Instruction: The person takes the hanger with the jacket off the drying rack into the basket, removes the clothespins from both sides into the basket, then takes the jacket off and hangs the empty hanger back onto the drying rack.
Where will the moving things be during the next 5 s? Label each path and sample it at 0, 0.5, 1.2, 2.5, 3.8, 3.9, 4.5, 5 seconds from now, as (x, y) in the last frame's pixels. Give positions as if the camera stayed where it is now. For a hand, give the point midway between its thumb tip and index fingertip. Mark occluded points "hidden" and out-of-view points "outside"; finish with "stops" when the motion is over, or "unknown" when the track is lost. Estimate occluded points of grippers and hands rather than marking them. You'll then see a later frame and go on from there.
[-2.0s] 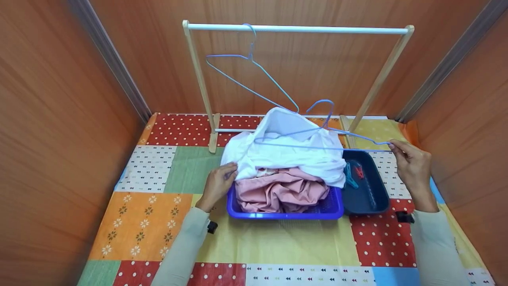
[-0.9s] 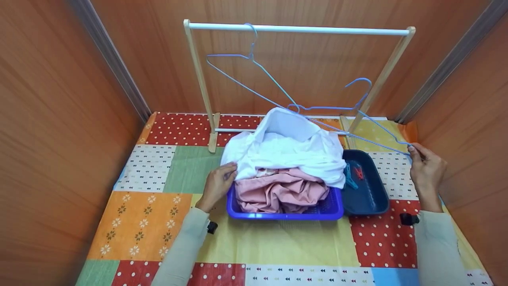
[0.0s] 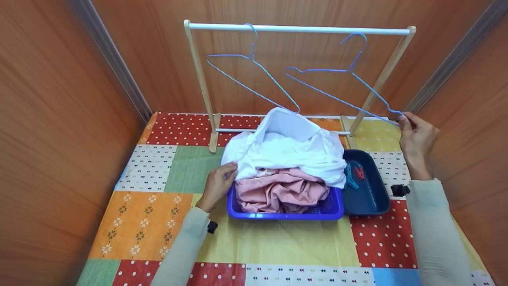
blue wire hanger: (347, 83) (339, 69) (325, 62) (317, 75) stops
left hand: (234, 169) (234, 169) (234, 169) (233, 169) (223, 164) (223, 165) (225, 162) (242, 166)
right hand: (400, 113) (388, 100) (372, 91) (369, 103) (332, 161) (332, 162) (333, 158) (318, 160)

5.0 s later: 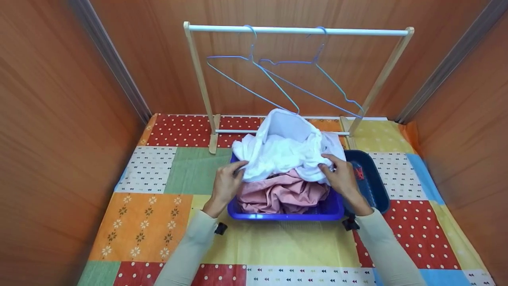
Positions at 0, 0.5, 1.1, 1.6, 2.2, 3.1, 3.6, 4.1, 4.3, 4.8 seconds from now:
left hand: (242, 167) (265, 184) (264, 188) (246, 165) (239, 146) (248, 148) (244, 145) (250, 142) (253, 143) (261, 151)
right hand: (317, 161) (299, 178) (296, 182) (317, 161) (320, 145) (317, 149) (324, 145) (321, 138) (314, 139) (301, 150)

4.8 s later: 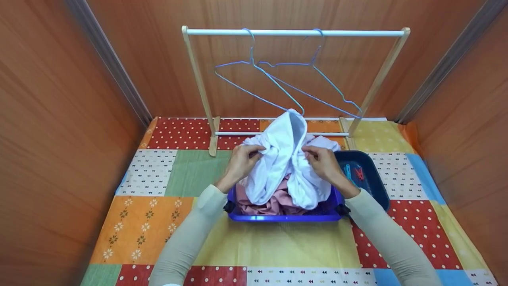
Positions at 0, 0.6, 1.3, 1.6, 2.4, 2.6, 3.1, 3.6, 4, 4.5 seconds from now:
left hand: (260, 153) (272, 185) (274, 201) (267, 184) (253, 144) (253, 142) (253, 144) (254, 146) (250, 146) (250, 144)
right hand: (300, 151) (286, 178) (285, 193) (290, 185) (305, 141) (303, 142) (307, 144) (306, 145) (304, 146) (311, 140)

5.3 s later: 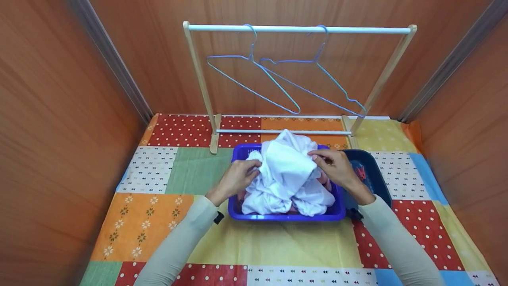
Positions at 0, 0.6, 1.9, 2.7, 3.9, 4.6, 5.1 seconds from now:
left hand: (258, 170) (262, 186) (259, 187) (260, 143) (269, 149) (268, 149) (265, 157)
right hand: (307, 157) (290, 179) (291, 186) (298, 143) (292, 144) (298, 139) (300, 157)

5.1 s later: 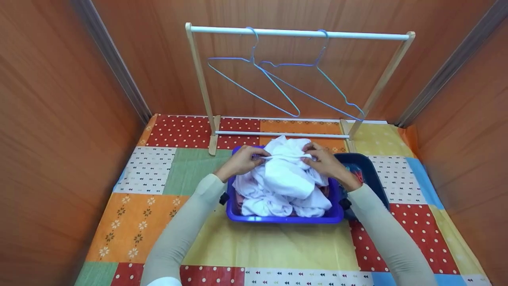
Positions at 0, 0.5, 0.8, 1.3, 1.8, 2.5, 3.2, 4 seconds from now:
left hand: (264, 159) (268, 167) (271, 178) (268, 192) (266, 195) (271, 185) (265, 148) (273, 148)
right hand: (299, 159) (293, 170) (290, 180) (281, 193) (278, 196) (284, 188) (297, 154) (287, 145)

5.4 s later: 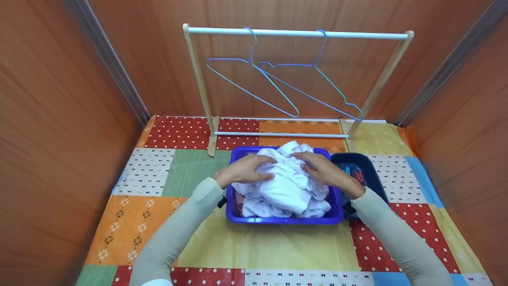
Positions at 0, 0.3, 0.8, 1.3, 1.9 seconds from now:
left hand: (273, 170) (273, 187) (268, 193) (268, 194) unknown
right hand: (292, 162) (291, 175) (283, 190) (277, 196) unknown

